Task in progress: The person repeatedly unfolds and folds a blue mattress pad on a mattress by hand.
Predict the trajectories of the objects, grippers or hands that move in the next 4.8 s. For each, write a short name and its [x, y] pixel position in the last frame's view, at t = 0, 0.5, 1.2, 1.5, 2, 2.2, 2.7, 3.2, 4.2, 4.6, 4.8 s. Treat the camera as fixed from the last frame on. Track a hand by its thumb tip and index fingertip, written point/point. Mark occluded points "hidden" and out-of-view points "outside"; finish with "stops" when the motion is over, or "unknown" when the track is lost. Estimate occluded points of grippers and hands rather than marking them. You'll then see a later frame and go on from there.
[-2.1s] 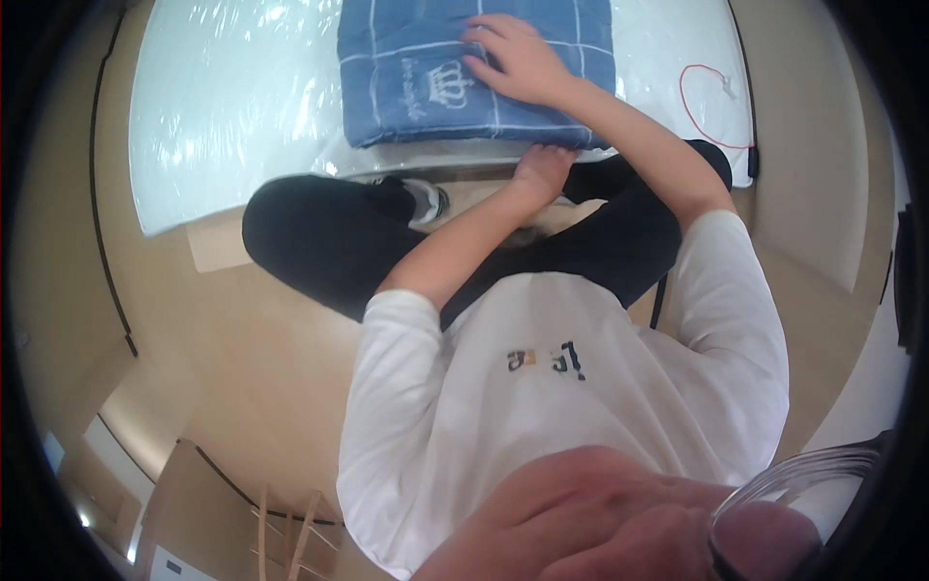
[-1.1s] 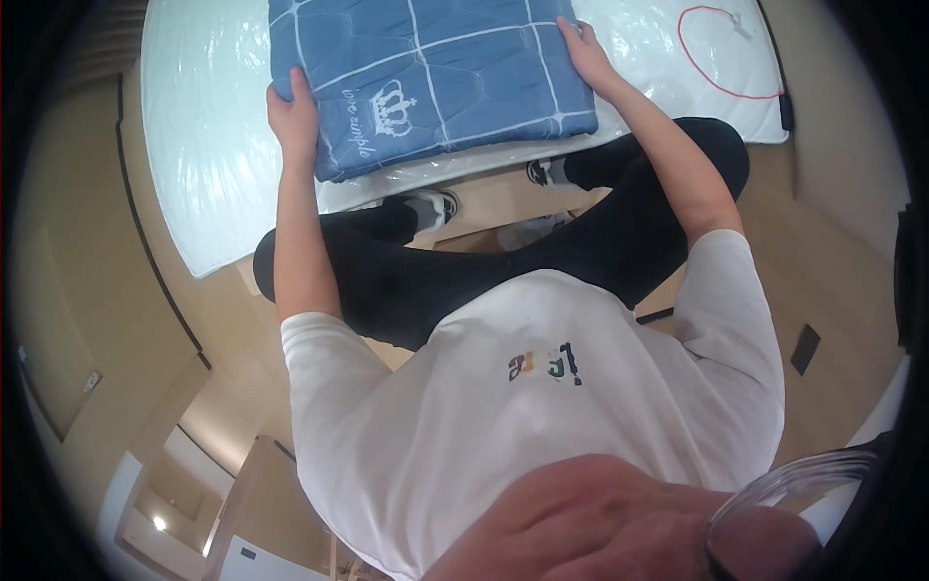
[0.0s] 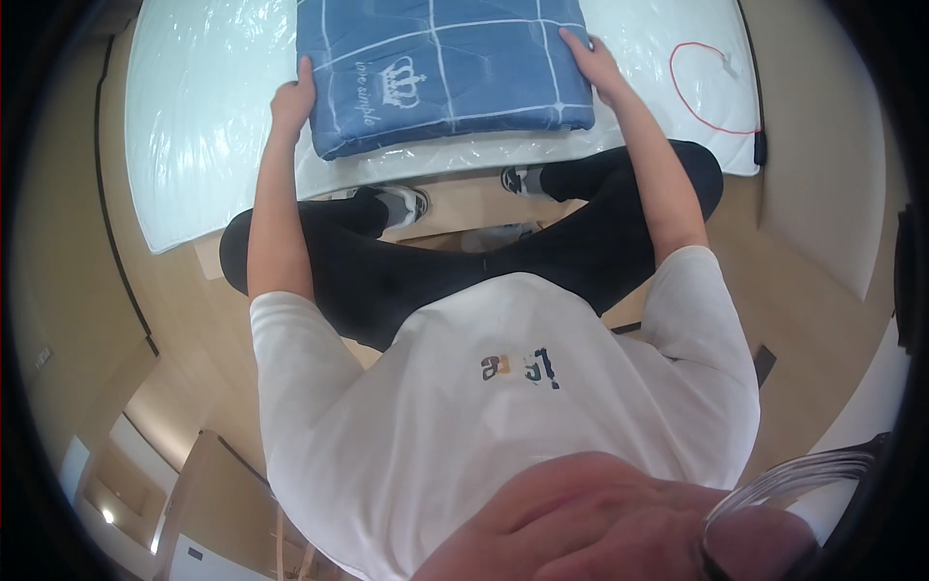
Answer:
blue checked mattress pad: [443, 61] [436, 64] [437, 66] [448, 67] [432, 67] [427, 60] [471, 65] [513, 72] [355, 78] [392, 69] [443, 53]
left hand: [305, 58]/[305, 90] [322, 64]/[278, 87] [321, 61]/[301, 84] [311, 54]/[300, 70] [314, 61]/[297, 84] [311, 62]/[322, 81] [408, 104]/[392, 81] [319, 59]/[304, 48] [276, 90]/[267, 96] [390, 124]/[369, 90] [388, 128]/[371, 90]
right hand: [560, 31]/[573, 41] [558, 41]/[575, 47] [555, 36]/[576, 46] [559, 39]/[582, 48] [477, 81]/[497, 32] [390, 152]/[363, 100] outside [655, 82]/[684, 118] [525, 80]/[559, 60] [724, 45]/[732, 57] [763, 133]/[760, 148]

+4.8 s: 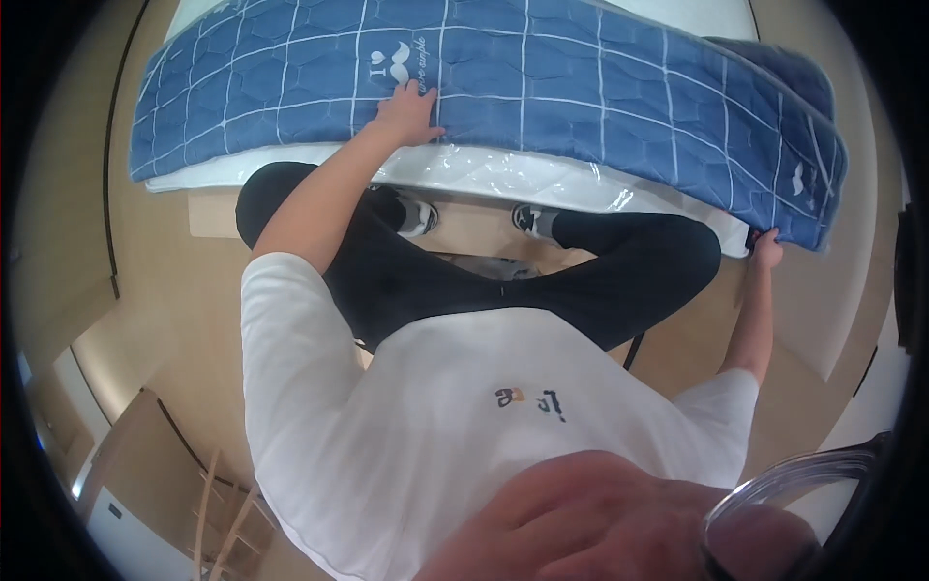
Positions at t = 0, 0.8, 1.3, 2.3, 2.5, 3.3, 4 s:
blue checked mattress pad: [486, 80] [432, 70] [433, 79] [452, 114] [424, 119] hidden [384, 62]
left hand: [422, 138]/[413, 96] [423, 140]/[426, 102] [321, 5]/[263, 53] [157, 180]/[169, 161] [125, 228]/[142, 209] unknown
right hand: [749, 208]/[743, 221] [562, 40]/[566, 13] [531, 160]/[543, 139] [741, 225]/[730, 214] [727, 251]/[718, 239] [853, 228]/[849, 209] [688, 164]/[686, 157]

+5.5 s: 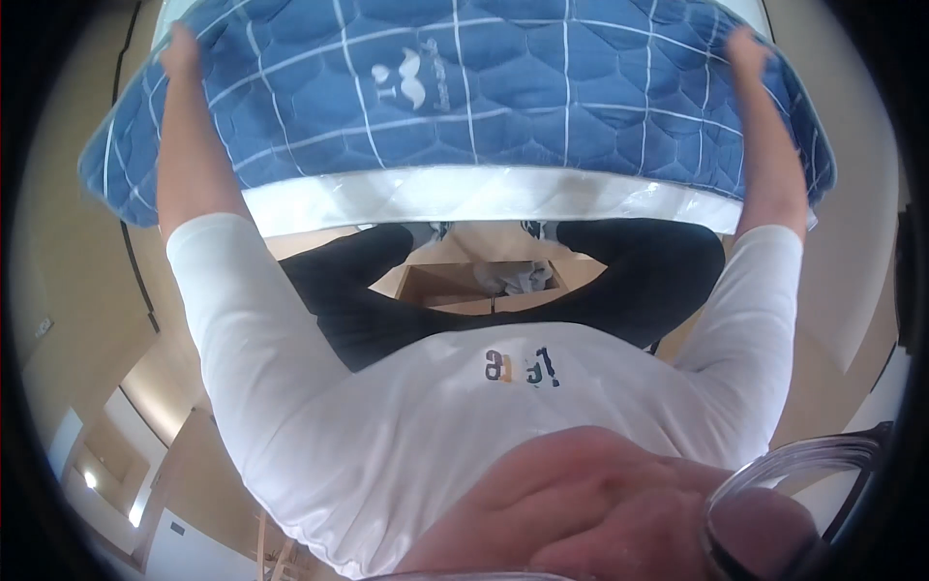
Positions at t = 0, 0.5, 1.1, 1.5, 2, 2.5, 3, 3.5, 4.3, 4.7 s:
blue checked mattress pad: [464, 87] [435, 91] [382, 90] [366, 102] [484, 93] [557, 109] [532, 103] [454, 100] [442, 97] [483, 96]
left hand: [183, 24]/[186, 45] [225, 165]/[219, 191] [207, 210]/[214, 207] [143, 193]/[151, 184] [348, 156]/[358, 116] [320, 179]/[325, 147] unknown
right hand: [727, 39]/[735, 36] [481, 91]/[504, 59] [472, 86]/[492, 54] [479, 91]/[499, 60] [501, 84]/[517, 60] [762, 188]/[746, 191] [771, 148]/[787, 144] [521, 176]/[499, 139] [656, 115]/[678, 116] [733, 116]/[743, 121]

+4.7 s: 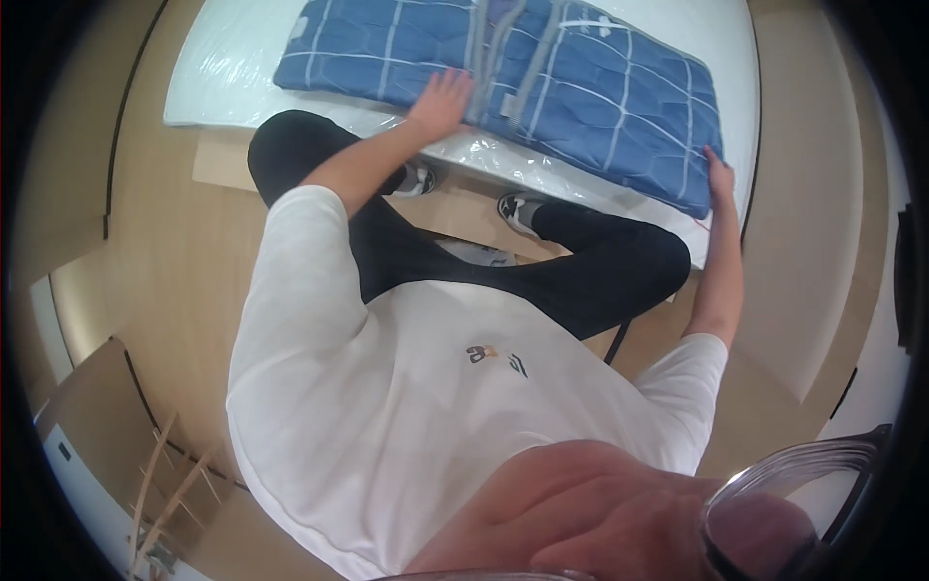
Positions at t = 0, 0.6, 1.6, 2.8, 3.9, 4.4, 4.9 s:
blue checked mattress pad: [508, 73] [528, 95] [541, 104] [541, 103] [514, 99] [525, 118] [592, 146]
left hand: [468, 127]/[470, 80] [560, 197]/[578, 175] [469, 42]/[440, 44] [448, 45]/[435, 47] [415, 81]/[400, 92] [429, 53]/[442, 71] [510, 162]/[535, 141]
right hand: [705, 146]/[710, 156] [501, 5]/[526, 6] [636, 140]/[636, 145] [626, 135]/[636, 131] [399, 128]/[427, 84] [501, 127]/[519, 93] [700, 212]/[706, 245]

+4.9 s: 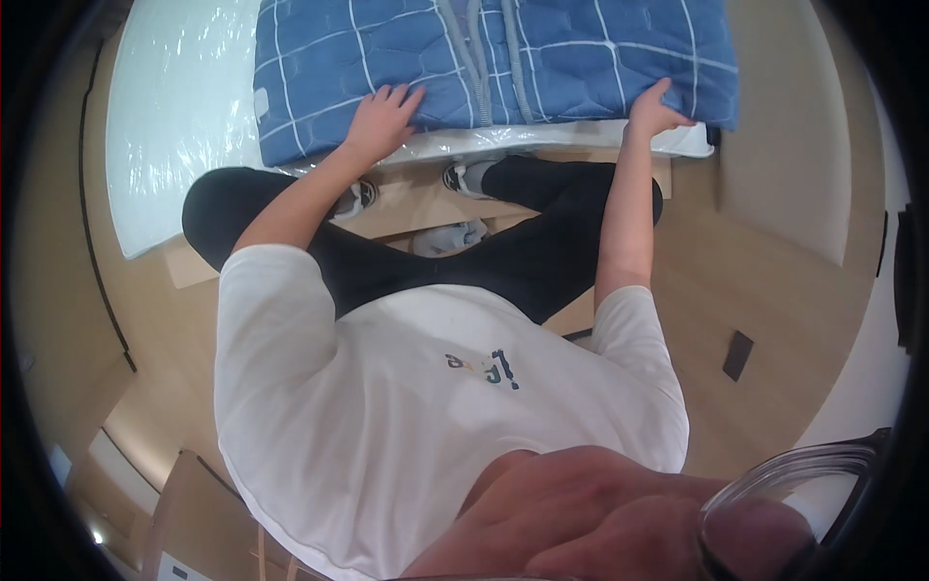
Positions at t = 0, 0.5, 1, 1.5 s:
blue checked mattress pad: [491, 61] [369, 47] [299, 83] [324, 79]
right hand: [666, 79]/[695, 118] [603, 87]/[640, 105] [468, 62]/[518, 65] [528, 28]/[507, 37]

